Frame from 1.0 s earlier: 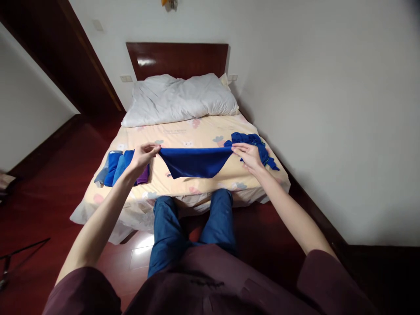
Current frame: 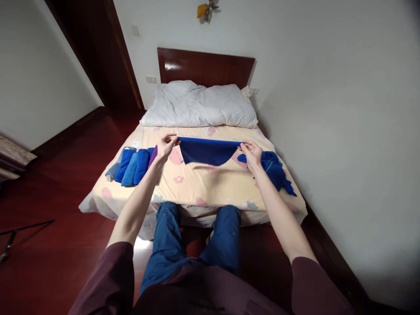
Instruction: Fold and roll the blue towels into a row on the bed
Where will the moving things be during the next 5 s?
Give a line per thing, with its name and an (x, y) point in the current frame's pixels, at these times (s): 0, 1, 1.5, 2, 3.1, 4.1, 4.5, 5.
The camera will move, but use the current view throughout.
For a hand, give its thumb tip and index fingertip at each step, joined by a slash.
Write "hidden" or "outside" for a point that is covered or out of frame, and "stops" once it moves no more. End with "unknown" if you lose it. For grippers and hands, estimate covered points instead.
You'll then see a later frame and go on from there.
small square blue towel: (208, 151) (200, 181) (199, 185) stops
left hand: (180, 138)/(177, 138) (180, 198)/(179, 196) (177, 202)/(176, 198) (177, 201)/(176, 197) (184, 171)/(178, 169) (186, 168)/(188, 164) (182, 194)/(182, 186) (181, 191)/(181, 185)
right hand: (239, 144)/(242, 145) (220, 197)/(223, 196) unknown

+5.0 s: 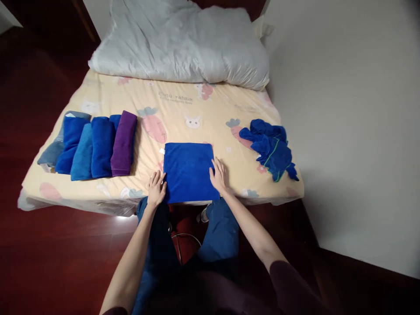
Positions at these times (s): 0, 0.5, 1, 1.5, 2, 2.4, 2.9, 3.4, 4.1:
left hand: (165, 182)/(165, 173) (167, 183)/(166, 175) (165, 205)/(173, 194) (163, 200)/(171, 194) (160, 196)/(164, 189) (161, 192)/(163, 190) (162, 189)/(161, 189) (160, 190)/(160, 187) (164, 198)/(170, 184)
right hand: (211, 168)/(210, 159) (213, 152)/(216, 147) (217, 202)/(214, 193) (219, 197)/(211, 191) (221, 195)/(216, 190) (220, 189)/(217, 187) (217, 188)/(215, 187) (217, 189)/(217, 185) (212, 196)/(209, 186)

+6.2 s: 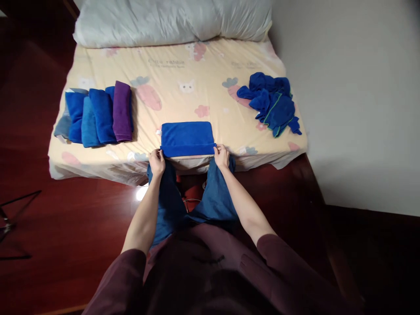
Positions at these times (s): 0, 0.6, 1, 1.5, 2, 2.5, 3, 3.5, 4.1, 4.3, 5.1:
small square blue towel: (188, 139) (188, 139) (188, 138) (187, 138) (186, 138) (186, 143) (186, 143) (186, 143) (185, 142) (186, 144) (184, 149)
left hand: (161, 150)/(162, 150) (169, 155)/(167, 145) (168, 159)/(168, 145) (164, 157)/(166, 145) (160, 154)/(163, 147) (158, 149)/(158, 146) (158, 149)/(157, 146) (170, 155)/(166, 143) (161, 155)/(164, 144) (159, 151)/(160, 145) (158, 148)/(157, 146)
right hand: (215, 147)/(215, 146) (213, 149)/(212, 141) (210, 154)/(209, 142) (214, 153)/(208, 143) (214, 149)/(210, 143) (214, 144)/(214, 144) (215, 143)/(216, 142) (205, 150)/(206, 142) (213, 150)/(207, 142) (212, 147)/(211, 141) (210, 145)/(214, 141)

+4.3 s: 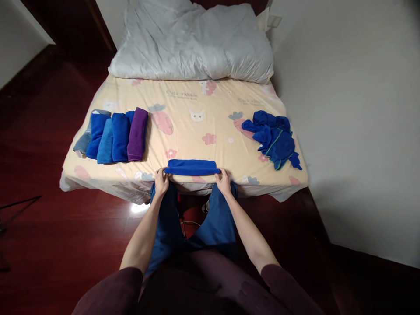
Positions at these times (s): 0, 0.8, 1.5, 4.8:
small square blue towel: (192, 168) (190, 173) (195, 175) (150, 138)
left hand: (167, 173)/(168, 167) (166, 170)/(165, 167) (170, 177)/(171, 169) (157, 126)/(154, 114)
right hand: (217, 174)/(217, 168) (215, 172)/(219, 168) (214, 178)/(216, 173) (168, 166)/(177, 152)

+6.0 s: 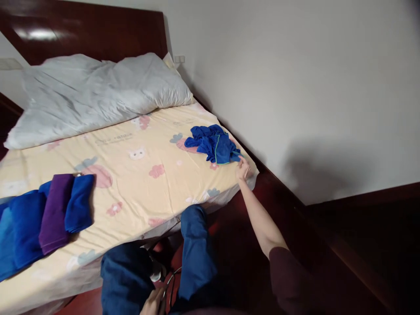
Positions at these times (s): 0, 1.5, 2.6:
blue towel with green trim: (226, 151) hidden (163, 259)

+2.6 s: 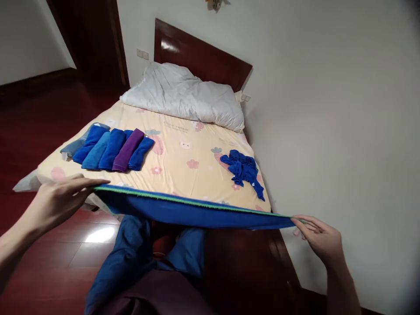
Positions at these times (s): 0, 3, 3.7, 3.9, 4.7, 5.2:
blue towel with green trim: (192, 211) (191, 173) stops
right hand: (291, 221)/(293, 220) (222, 192)/(225, 187) (183, 181)/(185, 174) (191, 182)/(193, 176) (206, 184)/(211, 179) (184, 184)/(189, 177)

